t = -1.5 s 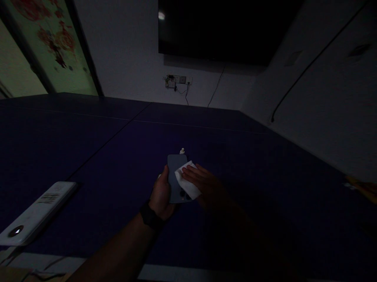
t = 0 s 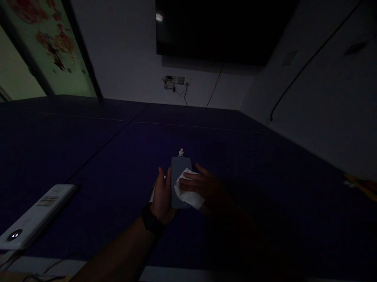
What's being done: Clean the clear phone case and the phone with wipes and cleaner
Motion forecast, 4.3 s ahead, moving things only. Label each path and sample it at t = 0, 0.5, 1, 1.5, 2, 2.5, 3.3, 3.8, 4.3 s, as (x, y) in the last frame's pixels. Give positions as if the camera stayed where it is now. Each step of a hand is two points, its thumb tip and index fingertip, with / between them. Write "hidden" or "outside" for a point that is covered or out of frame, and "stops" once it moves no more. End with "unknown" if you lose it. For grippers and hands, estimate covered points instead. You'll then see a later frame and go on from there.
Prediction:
blue smartphone: (181, 183) (183, 185) (185, 187) (185, 188) (186, 187) (184, 187) (184, 187) (188, 193) (189, 196)
white wipe: (188, 190) (192, 182) (197, 174) (195, 180) (197, 173) (190, 181) (197, 170) (191, 174) (189, 174)
left hand: (162, 169)/(178, 165) (167, 167)/(186, 169) (170, 167)/(186, 166) (171, 167)/(187, 167) (170, 167)/(187, 166) (169, 167)/(185, 164) (169, 167)/(186, 166) (169, 170)/(187, 167) (170, 170)/(188, 169)

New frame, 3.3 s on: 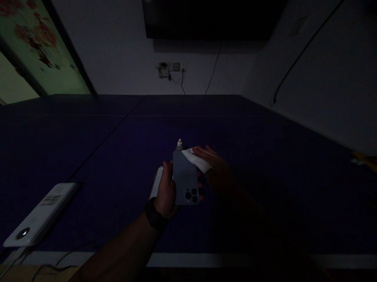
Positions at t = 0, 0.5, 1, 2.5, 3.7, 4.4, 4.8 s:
blue smartphone: (186, 178) (190, 183) (191, 186) (188, 179) (188, 183) (186, 181) (186, 179)
white wipe: (197, 160) (191, 163) (189, 165) (197, 160) (191, 169) (191, 166) (194, 167)
right hand: (204, 172)/(188, 157) (193, 175)/(184, 153) (197, 178)/(183, 161) (202, 170)/(191, 155) (196, 182)/(185, 165) (197, 179)/(186, 161) (198, 176)/(186, 163)

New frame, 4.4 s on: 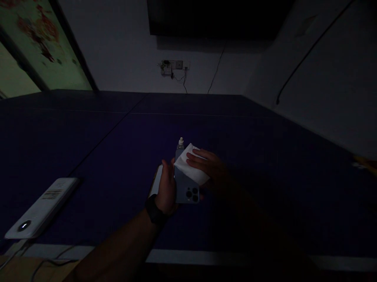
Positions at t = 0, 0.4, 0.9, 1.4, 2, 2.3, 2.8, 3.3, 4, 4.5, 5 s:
blue smartphone: (187, 179) (186, 177) (187, 176) (187, 180) (188, 178) (188, 187) (188, 181) (189, 184) (185, 176) stops
white wipe: (191, 164) (194, 165) (198, 158) (192, 166) (208, 156) (182, 167) (192, 163) (187, 163) (207, 160) (195, 159) (196, 167)
right hand: (198, 178)/(187, 160) (198, 175)/(187, 161) (200, 170)/(190, 156) (199, 176)/(189, 163) (210, 164)/(198, 149) (191, 179)/(175, 163) (195, 177)/(181, 162) (196, 176)/(182, 161) (210, 168)/(197, 151) (200, 174)/(188, 158) (202, 175)/(189, 163)

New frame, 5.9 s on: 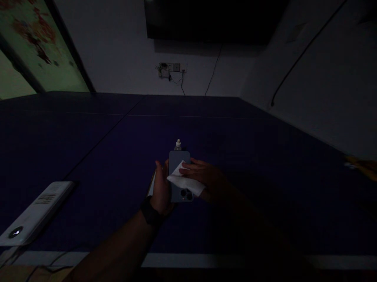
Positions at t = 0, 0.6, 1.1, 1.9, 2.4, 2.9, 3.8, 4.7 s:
white wipe: (185, 179) (186, 170) (191, 167) (181, 173) (177, 187) (185, 179) (178, 181) (183, 185)
right hand: (192, 185)/(180, 170) (193, 180)/(183, 165) (193, 180)/(183, 167) (188, 184)/(176, 167) (186, 192)/(171, 179) (188, 188)/(176, 179) (184, 190)/(172, 176) (188, 189)/(178, 182)

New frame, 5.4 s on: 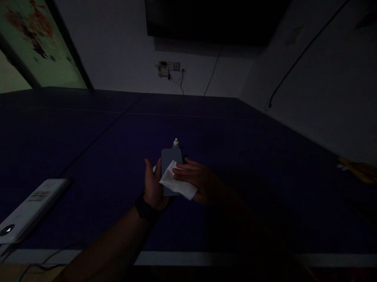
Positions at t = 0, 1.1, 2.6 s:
white wipe: (178, 181) (169, 190) (185, 184)
right hand: (185, 189)/(174, 178) (176, 202)/(162, 187) (185, 197)/(177, 180)

